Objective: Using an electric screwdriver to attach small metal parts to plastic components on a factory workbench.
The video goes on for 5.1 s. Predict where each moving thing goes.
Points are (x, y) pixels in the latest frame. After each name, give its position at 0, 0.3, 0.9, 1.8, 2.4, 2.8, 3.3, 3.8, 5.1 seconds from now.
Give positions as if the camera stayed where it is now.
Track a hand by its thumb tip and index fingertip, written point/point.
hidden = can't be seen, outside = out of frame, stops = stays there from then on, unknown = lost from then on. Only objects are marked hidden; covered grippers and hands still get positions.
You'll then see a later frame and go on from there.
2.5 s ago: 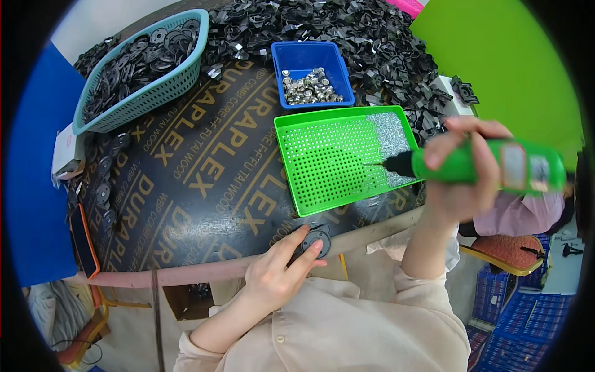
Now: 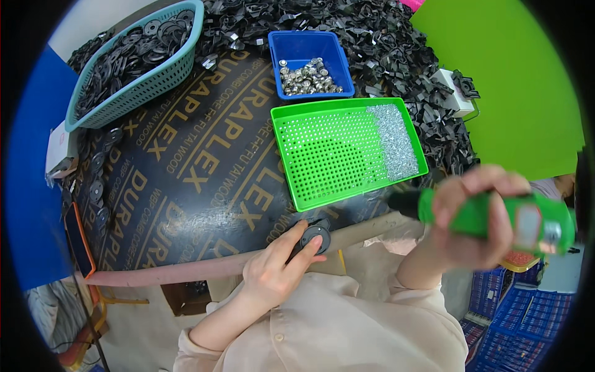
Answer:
green electric screwdriver: (485, 218) (443, 283) (446, 279) (460, 278) (457, 277) (449, 275) (435, 302) (485, 205) (434, 271)
right hand: (483, 195)/(489, 172) (418, 303)/(448, 270) (426, 294)/(450, 259) (475, 294)/(488, 262) (468, 295)/(485, 263) (444, 287)/(457, 256) (393, 313)/(419, 288) (481, 199)/(490, 177) (409, 289)/(428, 256)

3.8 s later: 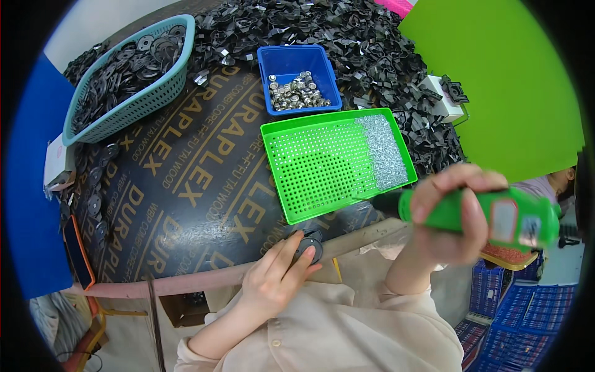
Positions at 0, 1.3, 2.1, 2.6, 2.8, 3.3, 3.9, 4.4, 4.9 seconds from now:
green electric screwdriver: (472, 212) (420, 278) (468, 258) (481, 210) (464, 178) (455, 173) (470, 187) (442, 263) (479, 238)
black round plastic component: (309, 248) (309, 249) (206, 309) hidden hidden hidden hidden hidden hidden
black round plastic component: (101, 230) (101, 230) (101, 230) (96, 238) (114, 241) (307, 252) (310, 250) stops
left hand: (313, 267)/(310, 250) (315, 265)/(309, 250) (224, 327)/(207, 304) (105, 240)/(94, 229) (112, 243)/(104, 233) (288, 266)/(304, 252) (316, 269)/(315, 250) stops
right hand: (468, 206)/(477, 183) (396, 296)/(413, 264) (487, 262)/(493, 232) (488, 197)/(491, 173) (459, 157)/(463, 143) (445, 149)/(449, 140) (474, 168)/(468, 151) (413, 267)/(436, 237) (475, 231)/(489, 198)

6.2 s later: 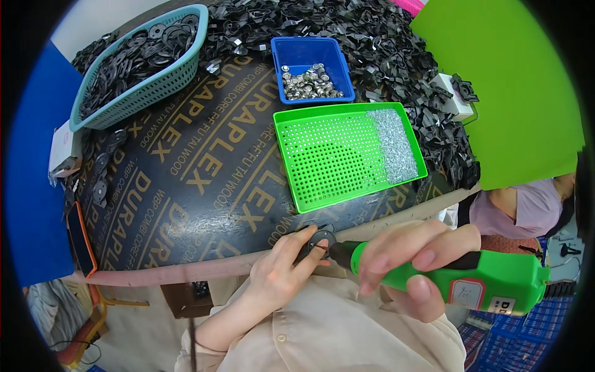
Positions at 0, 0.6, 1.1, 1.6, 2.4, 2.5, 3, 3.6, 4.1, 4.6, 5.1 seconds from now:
green electric screwdriver: (444, 273) (484, 198) (465, 170) (490, 235) (432, 289) (453, 280) (486, 235) (473, 143) (453, 126) (490, 178) (453, 256)
black round plastic component: (99, 190) (99, 190) (99, 190) (99, 190) (99, 190) (99, 190) (99, 190) (159, 221) (315, 247) (322, 241) (323, 240)
left hand: (323, 258)/(320, 243) (320, 259)/(321, 242) (319, 259)/(321, 241) (321, 260)/(322, 240) (316, 256)/(318, 239) (312, 259)/(313, 242) (117, 250)/(99, 232) (158, 235)/(154, 217) (303, 267)/(323, 248) (320, 259)/(325, 242) (321, 257)/(324, 240)
right hand: (404, 286)/(424, 252) (492, 193)/(493, 163) (457, 148)/(456, 133) (502, 230)/(508, 200) (396, 307)/(421, 274) (441, 312)/(461, 265) (505, 249)/(503, 198) (466, 121)/(467, 106) (439, 103)/(436, 95) (492, 158)/(494, 134) (439, 264)/(446, 232)

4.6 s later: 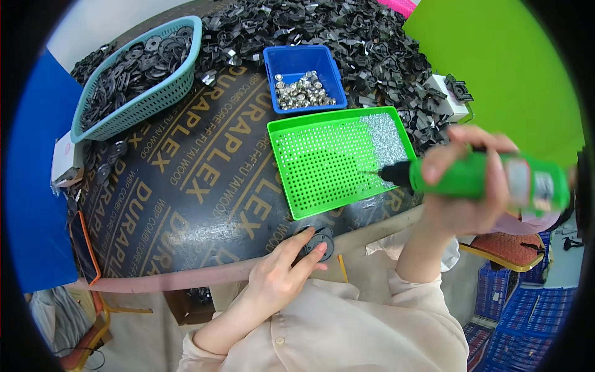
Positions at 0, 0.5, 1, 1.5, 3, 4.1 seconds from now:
green electric screwdriver: (482, 179) (444, 259) (450, 223) (462, 163) (437, 286) (461, 165)
right hand: (484, 159)/(484, 134) (431, 267)/(437, 235) (440, 234)/(439, 202) (461, 143)/(457, 128) (409, 301)/(421, 269) (456, 141)/(452, 131)

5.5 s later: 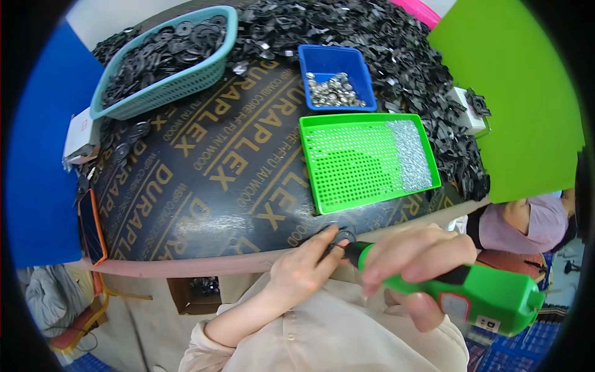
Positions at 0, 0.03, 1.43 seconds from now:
green electric screwdriver: (446, 284) (448, 277) (473, 140)
black round plastic component: (121, 152) (121, 152) (334, 247)
left hand: (340, 255)/(342, 243) (339, 256)/(342, 243) (299, 262)/(327, 246)
right hand: (404, 310)/(425, 272) (401, 316)/(425, 276) (462, 116)/(462, 110)

